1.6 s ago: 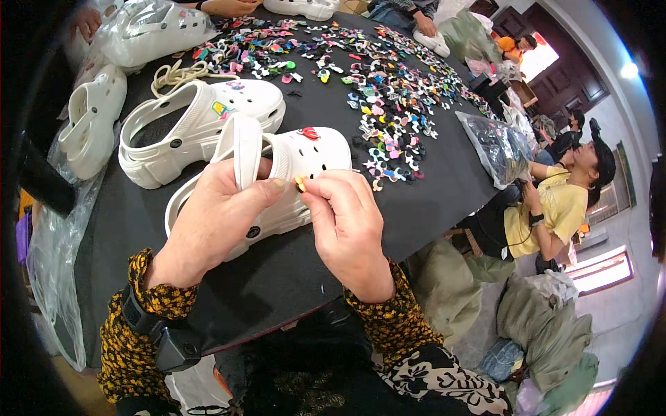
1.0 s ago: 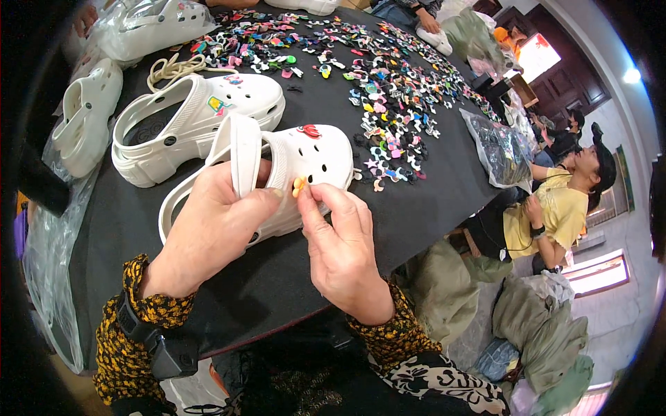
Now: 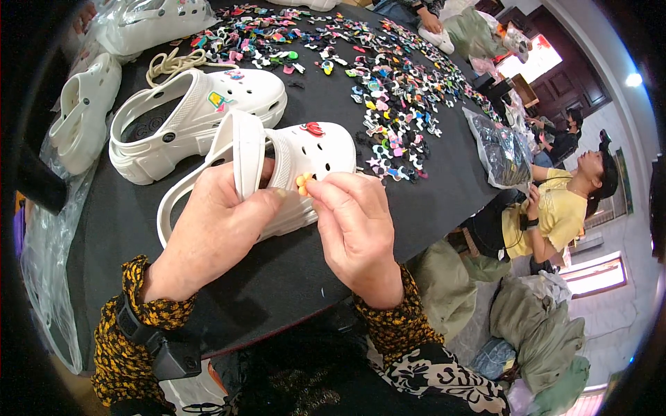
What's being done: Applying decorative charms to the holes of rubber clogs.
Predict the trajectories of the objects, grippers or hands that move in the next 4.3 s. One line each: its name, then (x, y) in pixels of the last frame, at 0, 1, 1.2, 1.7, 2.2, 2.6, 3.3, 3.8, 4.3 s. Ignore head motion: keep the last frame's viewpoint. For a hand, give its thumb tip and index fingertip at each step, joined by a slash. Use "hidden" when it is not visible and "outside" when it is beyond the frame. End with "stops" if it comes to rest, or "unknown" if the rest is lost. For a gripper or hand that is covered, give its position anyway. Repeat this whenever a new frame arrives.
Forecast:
white clog with red charm: (271, 177) (258, 202) (282, 210) (281, 197) (282, 187) (280, 180) stops
orange flower charm: (304, 183) (301, 208) (309, 208) (330, 208) (333, 203) (330, 197) (324, 201) (322, 196) (329, 193)
left hand: (275, 198)/(292, 183) (300, 251)/(315, 229) (353, 253)/(353, 217) (370, 225)/(357, 201) (373, 215)/(358, 187) (374, 205)/(363, 184) (368, 215)/(356, 195) (350, 207)/(348, 181) (359, 207)/(352, 178)
right hand: (322, 204)/(318, 183) (397, 243)/(348, 241) (428, 248)/(388, 250) (416, 216)/(413, 206) (413, 207)/(407, 192) (408, 194)/(403, 176) (382, 201)/(391, 166) (381, 190)/(397, 161) (398, 184)/(405, 165)

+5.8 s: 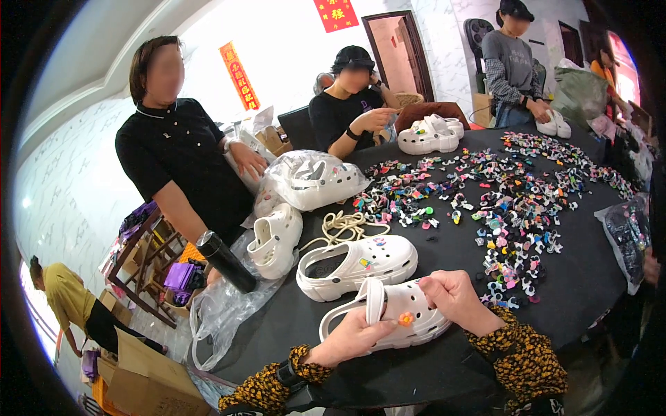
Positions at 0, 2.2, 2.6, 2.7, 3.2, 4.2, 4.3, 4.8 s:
right hand: (422, 282)/(429, 300) (430, 257)/(433, 280) (439, 249)/(444, 273) unknown

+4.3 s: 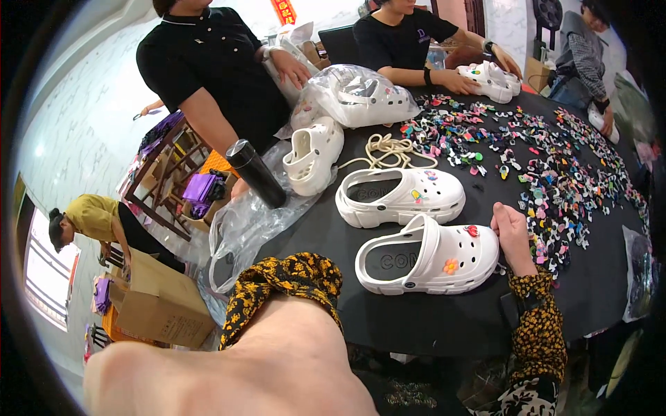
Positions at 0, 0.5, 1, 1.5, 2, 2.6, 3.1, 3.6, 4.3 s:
right hand: (497, 204)/(496, 228) (503, 195)/(497, 212) (502, 199)/(497, 218) (502, 199)/(496, 219) stops

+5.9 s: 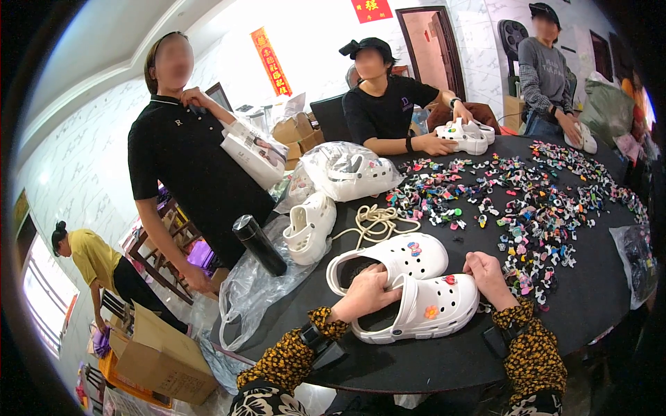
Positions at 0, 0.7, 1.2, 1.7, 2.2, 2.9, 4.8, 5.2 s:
white clog with red charm: (416, 307) (414, 305) (415, 304) (415, 307) (416, 305) (415, 308) (611, 288) (619, 267)
white clog with multicolored charms: (388, 262) (387, 260) (386, 260) (388, 261) (387, 259) (387, 261) (581, 232) (583, 231)
orange flower charm: (431, 312) (429, 310) (430, 308) (429, 311) (430, 309) (430, 311) (640, 279) (643, 255)
left hand: (401, 292)/(398, 279) (399, 290)/(395, 278) (401, 287)/(395, 277) (398, 291)/(396, 279) (403, 289)/(400, 278) (401, 293)/(399, 281) (624, 261)/(616, 249) (626, 251)/(617, 247)
right hand: (469, 254)/(467, 271) (467, 253)/(465, 269) (468, 250)/(467, 266) (466, 253)/(465, 268) (469, 252)/(468, 267) (468, 255)/(467, 270) (484, 282)/(486, 278) (486, 272)/(490, 270)

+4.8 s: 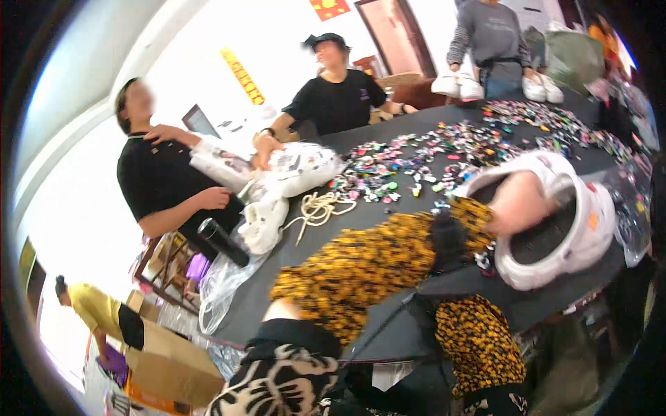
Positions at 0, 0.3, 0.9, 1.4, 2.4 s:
white clog with red charm: (562, 237) (572, 209) (563, 211) stops
white clog with multicolored charms: (517, 179) (522, 177) (512, 197) (519, 205) (519, 205)
orange flower charm: (593, 220) (595, 186) hidden hidden hidden
left hand: (553, 200)/(540, 187) (561, 186)/(547, 184) (531, 206)/(529, 203) (355, 254)/(361, 249) (304, 280)/(309, 275)
right hand: (356, 250)/(363, 245) (362, 240)/(370, 237) (354, 241)/(363, 239) (363, 248)/(364, 245) (333, 245)/(340, 245)

